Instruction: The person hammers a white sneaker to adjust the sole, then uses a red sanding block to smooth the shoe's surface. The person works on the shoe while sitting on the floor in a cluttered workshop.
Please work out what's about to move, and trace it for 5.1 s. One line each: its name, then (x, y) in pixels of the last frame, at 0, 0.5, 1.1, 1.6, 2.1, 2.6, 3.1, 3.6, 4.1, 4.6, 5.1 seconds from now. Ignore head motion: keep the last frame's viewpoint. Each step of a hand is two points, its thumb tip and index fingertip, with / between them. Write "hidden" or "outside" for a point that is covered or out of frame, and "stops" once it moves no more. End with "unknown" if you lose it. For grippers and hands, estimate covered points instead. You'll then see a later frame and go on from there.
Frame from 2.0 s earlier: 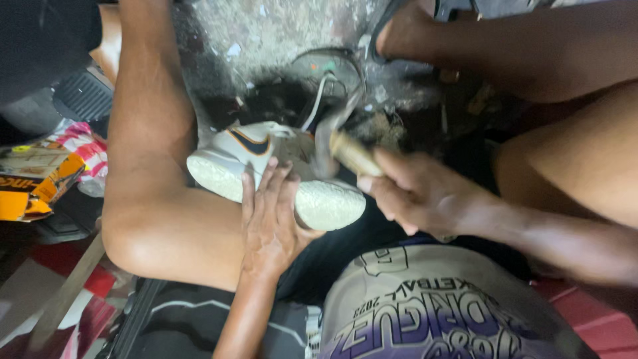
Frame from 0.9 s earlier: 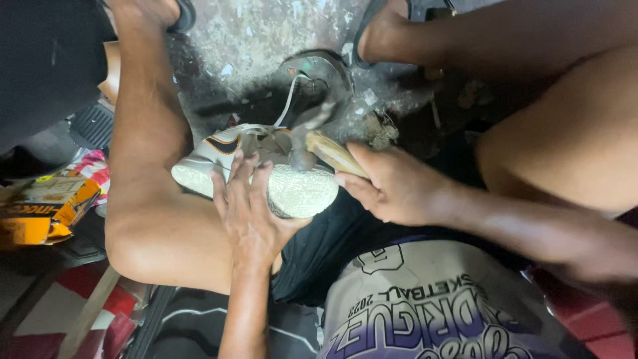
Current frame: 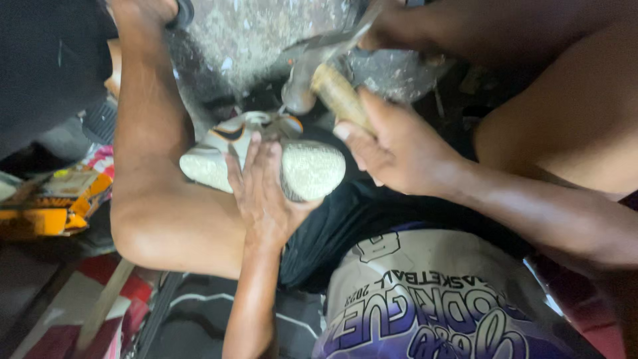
wooden-handled hammer: (337, 95) (341, 108) (378, 97) (334, 128) (342, 126) (335, 139) (340, 145) (333, 128) (339, 130) (372, 137) (368, 108)
left hand: (320, 190)/(274, 148) (314, 186)/(268, 137) (311, 181)/(261, 135) (310, 185)/(265, 142) (310, 188)/(264, 144) (314, 184)/(268, 140) (313, 194)/(267, 146) (318, 188)/(260, 145) (320, 172)/(268, 122) (326, 161)/(262, 112) (323, 160)/(260, 106)
right hand: (343, 137)/(351, 133) (346, 151)/(355, 150) (370, 140)/(368, 126) (343, 157)/(358, 152) (338, 165)/(354, 150) (340, 162)/(356, 143) (342, 169)/(360, 156) (334, 161)/(350, 141) (341, 166)/(347, 160) (362, 155)/(352, 146) (364, 140)/(359, 150)

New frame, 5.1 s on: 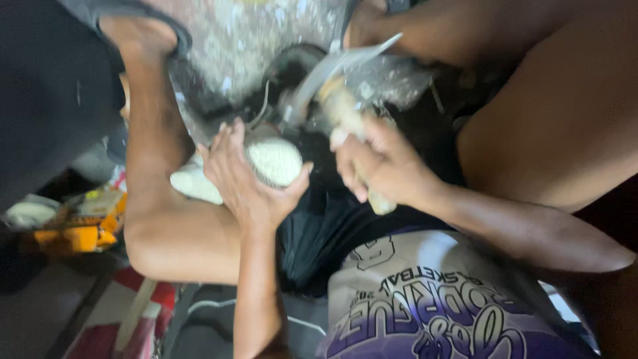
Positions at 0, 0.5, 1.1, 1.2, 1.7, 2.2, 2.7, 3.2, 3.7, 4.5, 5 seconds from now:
white sneaker: (239, 168) (239, 164) (240, 176) (237, 173) (234, 174) (233, 171) (235, 172) (236, 177) (242, 174) (279, 171) (279, 146)
wooden-handled hammer: (341, 112) (334, 141) (347, 110) (324, 141) (315, 137) (312, 148) (296, 137) (291, 111) (310, 150) (428, 27) outside
left hand: (309, 166)/(237, 125) (306, 160)/(233, 121) (314, 179)/(237, 143) (313, 176)/(238, 142) (316, 182)/(243, 150) (316, 183)/(246, 154) (319, 204)/(234, 167) (302, 183)/(214, 162) (312, 187)/(240, 154) (344, 191)/(316, 128) (337, 182)/(366, 137)
right hand: (340, 144)/(339, 154) (328, 157)/(328, 162) (338, 144)/(331, 147) (331, 162)/(331, 164) (322, 169)/(332, 161) (317, 176)/(329, 159) (307, 174)/(323, 157) (297, 143)/(298, 143) (315, 167)/(324, 165) (404, 33)/(387, 31) (387, 5)/(365, 12)

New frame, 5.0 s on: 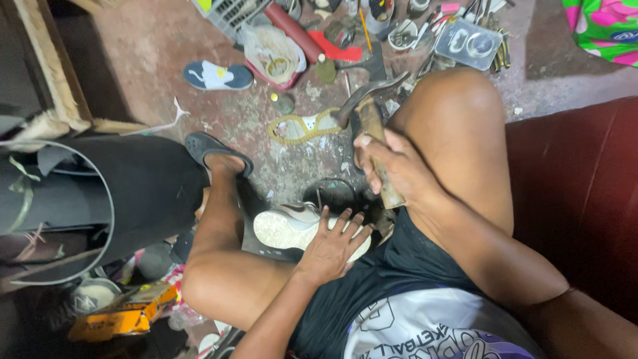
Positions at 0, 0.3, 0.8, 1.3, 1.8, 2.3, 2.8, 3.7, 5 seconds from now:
white sneaker: (309, 229) (313, 222) (313, 226) (327, 230) (332, 244) (339, 237) (335, 234) (351, 219) (373, 172)
wooden-handled hammer: (373, 135) (367, 135) (367, 137) (374, 134) (485, 96) hidden hidden hidden hidden
metal shoe last stand: (331, 194) (331, 194) (331, 194) (331, 194) (331, 194) (331, 194) (331, 194) (331, 194) (308, 206)
left hand: (350, 263)/(370, 225) (357, 254)/(373, 218) (341, 230)/(316, 195) (271, 209)/(279, 201) (295, 241)/(274, 213) (327, 249)/(303, 209) (314, 245)/(300, 202) (339, 223)/(314, 203) (304, 218)/(281, 215)
right hand: (366, 140)/(358, 144) (353, 146)/(356, 152) (356, 149)/(352, 152) (371, 147)/(360, 147) (462, 85)/(463, 92) (439, 132)/(442, 121) (439, 167)/(451, 146) unknown

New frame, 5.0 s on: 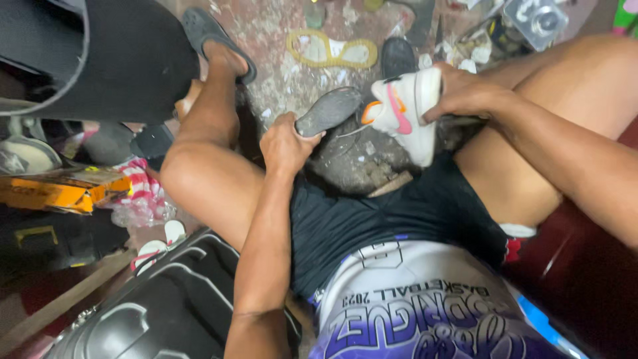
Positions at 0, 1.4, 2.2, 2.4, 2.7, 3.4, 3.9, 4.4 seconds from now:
white sneaker: (407, 112) outside outside outside (350, 117) (328, 99) (326, 92) (330, 99)
metal shoe last stand: (329, 125) outside outside stops
left hand: (321, 137)/(297, 126) outside (281, 4)/outside outside (291, 84)/(275, 37) (335, 81)/(301, 51) (341, 81)/(311, 50) (331, 98)/(305, 66)
right hand: (421, 124)/(415, 86) outside outside outside (464, 22)/outside (346, 73)/(325, 34) (346, 71)/(328, 50) (336, 99)/(321, 62)

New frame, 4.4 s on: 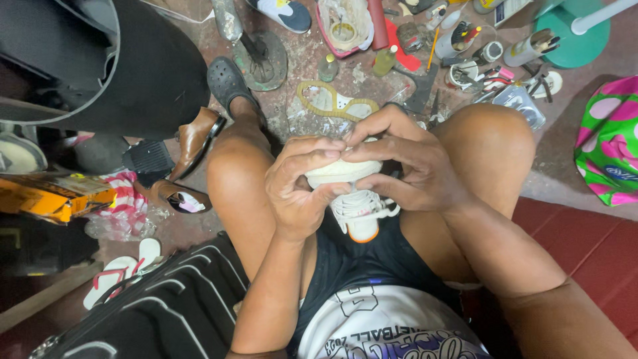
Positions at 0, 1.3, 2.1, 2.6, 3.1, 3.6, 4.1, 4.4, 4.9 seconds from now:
white sneaker: (351, 189) (374, 198) (341, 159) (359, 176) (353, 169) (313, 156) (317, 154) (325, 153) (349, 159)
left hand: (353, 189)/(333, 157) (350, 182)/(333, 145) (380, 190)/(356, 142) (367, 170)/(354, 125) (308, 134)/(297, 109) (277, 80)/(280, 66) (313, 85)/(301, 71) (323, 112)/(316, 92) (337, 169)/(344, 144)
right hand: (356, 189)/(348, 157) (370, 181)/(361, 141) (350, 167)/(357, 129) (367, 175)/(358, 123) (486, 123)/(428, 90) (509, 121)/(500, 115) (452, 124)/(446, 124) (436, 115)/(430, 118) (417, 123)/(412, 122)

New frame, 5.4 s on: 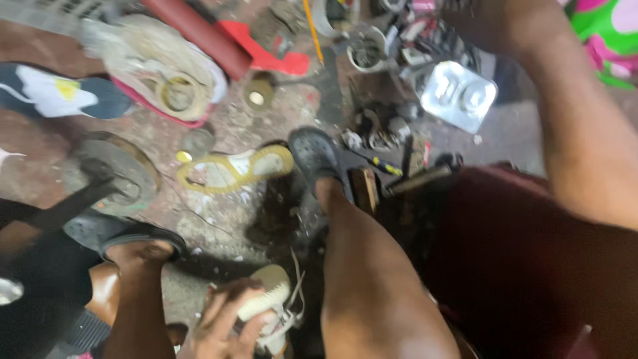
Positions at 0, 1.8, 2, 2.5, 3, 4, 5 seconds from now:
white sneaker: (264, 307) (259, 283) (256, 266) (255, 256) stops
red sandpaper roll: (201, 32) (255, 80) (299, 92) (316, 137) (340, 147) (336, 158) (338, 161)
left hand: (265, 317)/(253, 292) (267, 250)/(258, 240) (266, 239)/(258, 225) (315, 184)/(290, 165) (303, 173)/(304, 161) (317, 177)/(313, 178) (318, 177)/(316, 175)
right hand: (429, 39)/(439, 23) (256, 73)/(259, 64) (318, 94)/(296, 81) (346, 169)/(321, 162) (344, 173)/(335, 144) (321, 170)/(327, 160) (328, 173)/(321, 147)

